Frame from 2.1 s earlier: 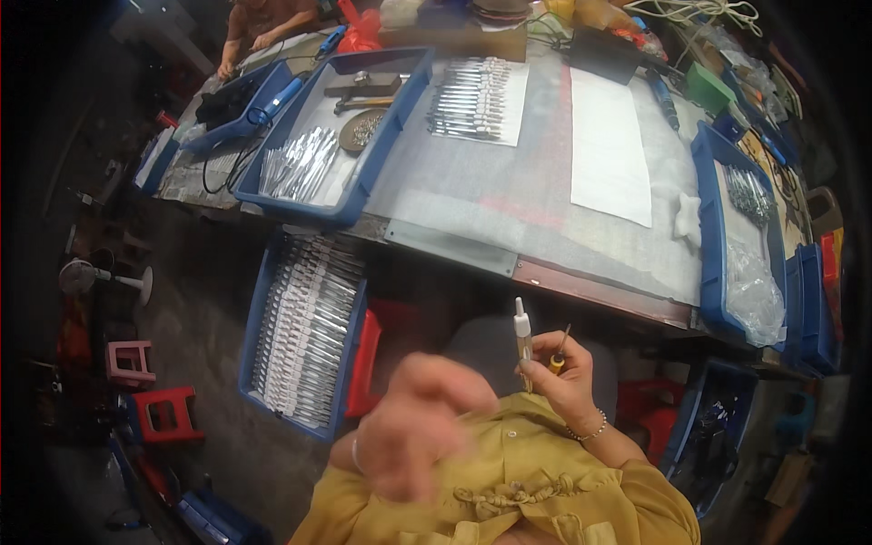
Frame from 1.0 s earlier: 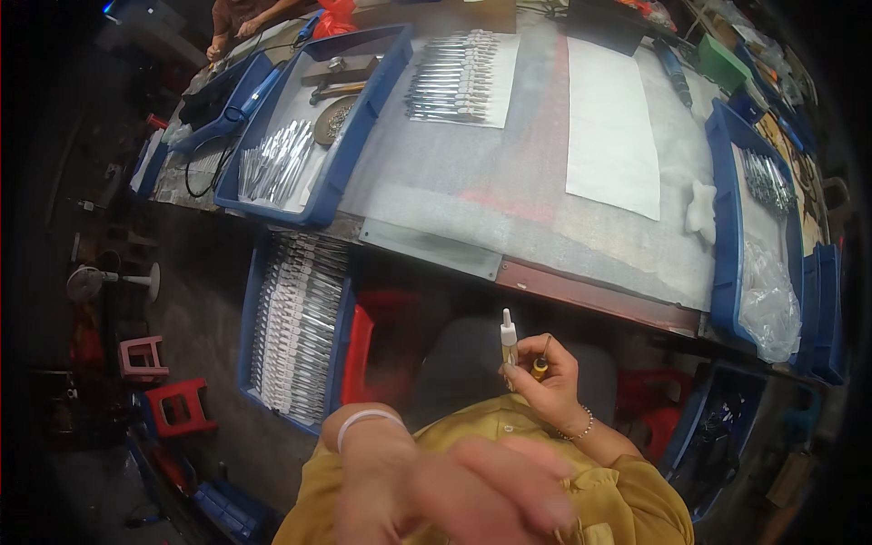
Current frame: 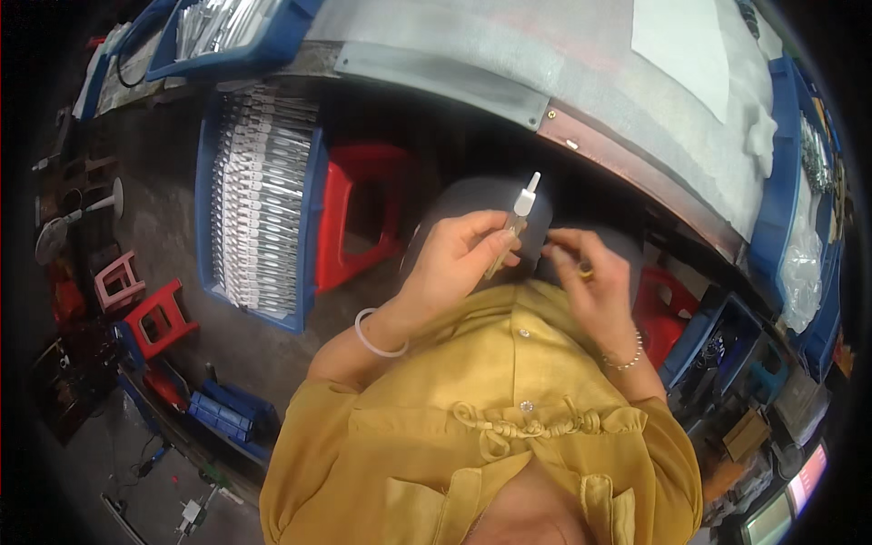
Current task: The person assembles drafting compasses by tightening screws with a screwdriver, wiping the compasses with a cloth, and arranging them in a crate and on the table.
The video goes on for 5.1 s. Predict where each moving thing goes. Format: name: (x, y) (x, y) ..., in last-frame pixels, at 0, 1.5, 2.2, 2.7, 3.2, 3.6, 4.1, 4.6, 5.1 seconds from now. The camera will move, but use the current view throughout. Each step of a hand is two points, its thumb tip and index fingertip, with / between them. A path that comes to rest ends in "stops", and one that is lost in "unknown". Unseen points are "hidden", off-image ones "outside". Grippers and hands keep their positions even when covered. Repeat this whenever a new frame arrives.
silver drafting compass: (518, 217) (506, 229) (505, 222) (507, 221) (496, 215) stops
yellow-handled screwdriver: (585, 267) (557, 262) (530, 231) (531, 230) (534, 231) (528, 227) (535, 229) (546, 238) (533, 233)
left hand: (507, 234)/(520, 227) (510, 240)/(501, 250) (510, 233)/(497, 239) (511, 228)/(500, 236) (502, 226)/(501, 246) (502, 229)/(495, 240) (501, 225)/(495, 233) (502, 224)/(494, 233) (501, 227)/(498, 245)
right hand: (556, 254)/(554, 237) (561, 275)/(559, 247) (550, 262)/(537, 236) (551, 262)/(546, 243) (556, 267)/(547, 237) (544, 251)/(538, 230) (544, 243)/(539, 224) (538, 245)/(527, 218) (558, 272)/(549, 237)

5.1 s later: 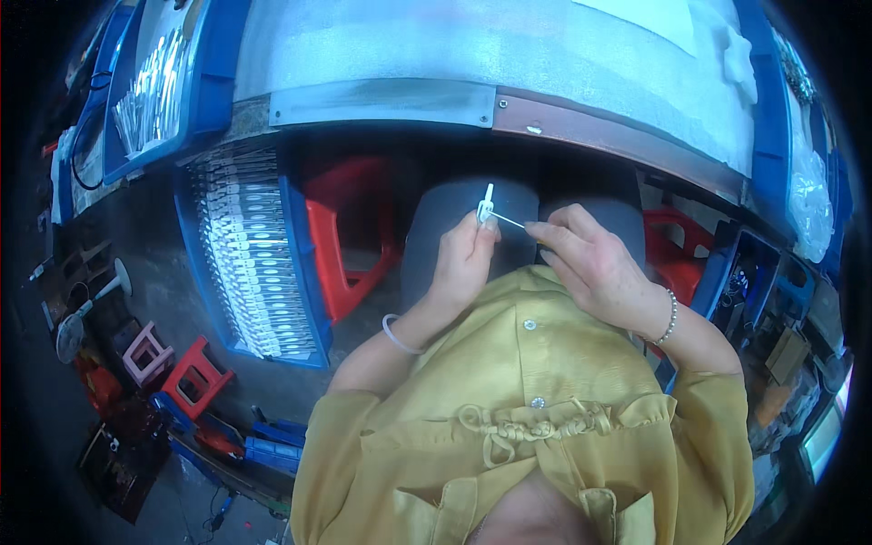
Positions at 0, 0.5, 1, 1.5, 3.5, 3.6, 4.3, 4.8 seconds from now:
yellow-handled screwdriver: (520, 226) (514, 223) (513, 214) (549, 223) (507, 215) (513, 215) (533, 220) (545, 218)
left hand: (490, 223)/(492, 239) (495, 223)/(490, 233) (494, 222)/(492, 229) (497, 226)/(495, 234) (490, 219)/(486, 229) (491, 219)/(486, 228) (489, 216)/(484, 224) (507, 234)/(517, 213)
right hand: (556, 259)/(538, 227) (546, 245)/(531, 225) (557, 247)/(531, 214) (546, 232)/(540, 214) (540, 245)/(531, 224) (536, 235)/(526, 216) (525, 229)/(511, 212) (516, 267)/(509, 254)

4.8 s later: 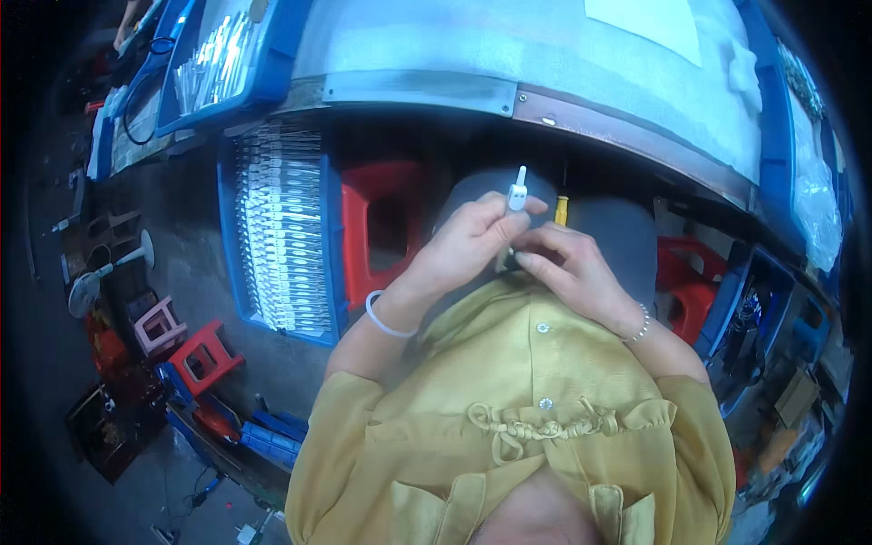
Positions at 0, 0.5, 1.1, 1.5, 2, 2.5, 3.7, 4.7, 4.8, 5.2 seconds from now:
silver drafting compass: (516, 202) (541, 231) (521, 224) (514, 231) (512, 237) (502, 240) (512, 246) stops
white wiping cloth: (744, 76) (744, 76) (744, 76) (744, 76) (744, 76) (744, 76) (553, 206) (540, 222) (511, 241) (510, 252)
left hand: (524, 221)/(536, 206) (521, 248)/(523, 232) (505, 243)/(507, 227) (497, 252)/(500, 235) (494, 258)/(499, 239) (494, 243)/(530, 238) (506, 250)/(528, 264) (498, 261)/(500, 236) (494, 262)/(496, 233) (487, 264)/(492, 234)
right hand: (531, 255)/(525, 243) (513, 270)/(523, 285) (496, 267)/(507, 285) (490, 277)/(507, 294) (489, 284)/(507, 300) (490, 275)/(495, 287) (549, 234)/(544, 185) (530, 225)/(513, 180) (520, 235)/(501, 192) (512, 230)/(496, 190)

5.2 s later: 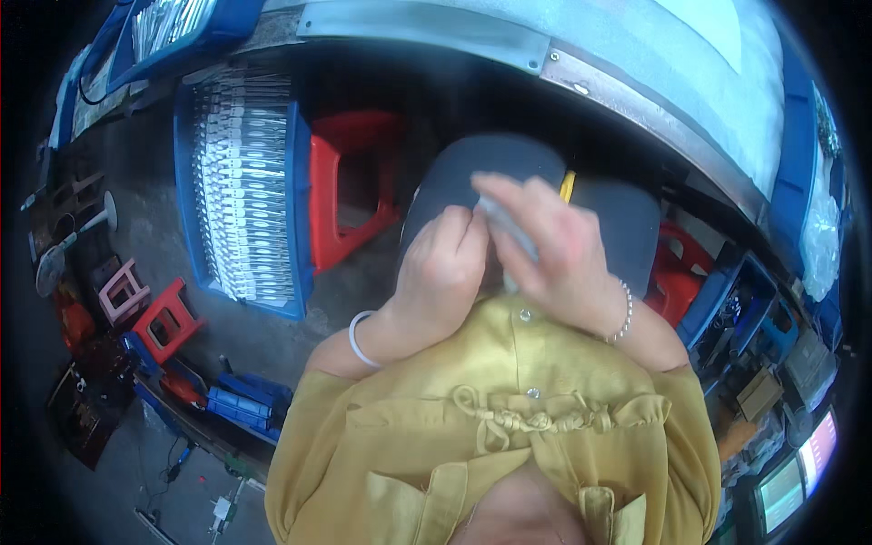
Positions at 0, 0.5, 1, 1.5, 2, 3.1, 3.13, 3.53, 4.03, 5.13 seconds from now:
silver drafting compass: (501, 224) (497, 230) (491, 235) (485, 233) (502, 259) (478, 236) (477, 243) (506, 225) (499, 235) (525, 222)
white wiping cloth: (505, 229) (560, 198) (562, 182) (531, 182) (540, 223) (540, 205) (548, 206) (580, 210) (579, 199) (767, 107)
left hand: (477, 239)/(487, 206) (479, 229)/(479, 257) (475, 240)/(457, 269) (470, 246)/(463, 279) (488, 256)/(487, 250) (475, 251)/(471, 239) (473, 250)/(469, 239) (496, 236)/(493, 227) (492, 249)/(486, 234) (518, 232)/(533, 249)
right hand: (513, 206)/(502, 158) (545, 219)/(536, 185) (551, 204)/(555, 159) (539, 217)/(538, 191) (549, 224)/(539, 164) (544, 214)/(536, 150) (549, 199)/(544, 139) (593, 194)/(546, 138) (577, 179)/(562, 120) (576, 237)/(561, 214)

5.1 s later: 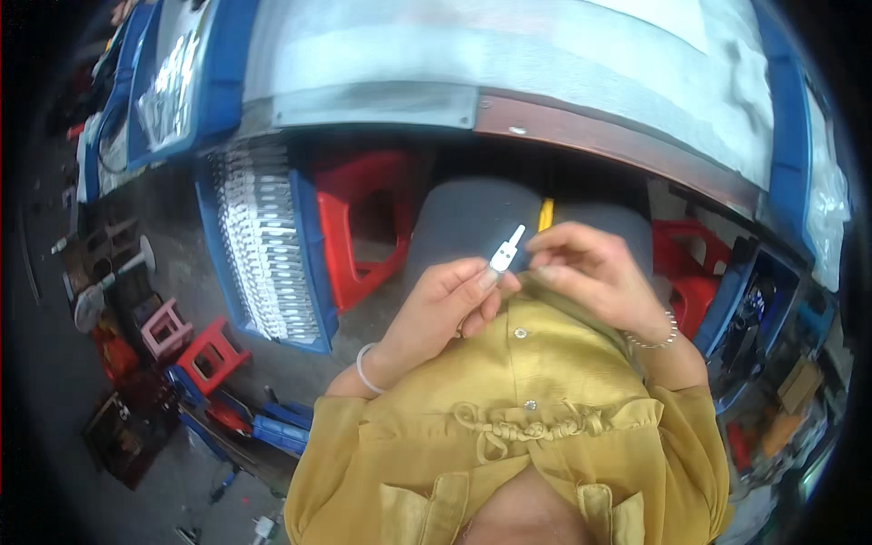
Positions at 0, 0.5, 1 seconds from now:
silver drafting compass: (499, 263) (566, 164) (595, 89)
left hand: (491, 274)/(510, 287) (544, 159)/(576, 184) (590, 103)/(605, 113)
right hand: (546, 273)/(532, 252) (577, 187)/(556, 159) (600, 111)/(584, 73)

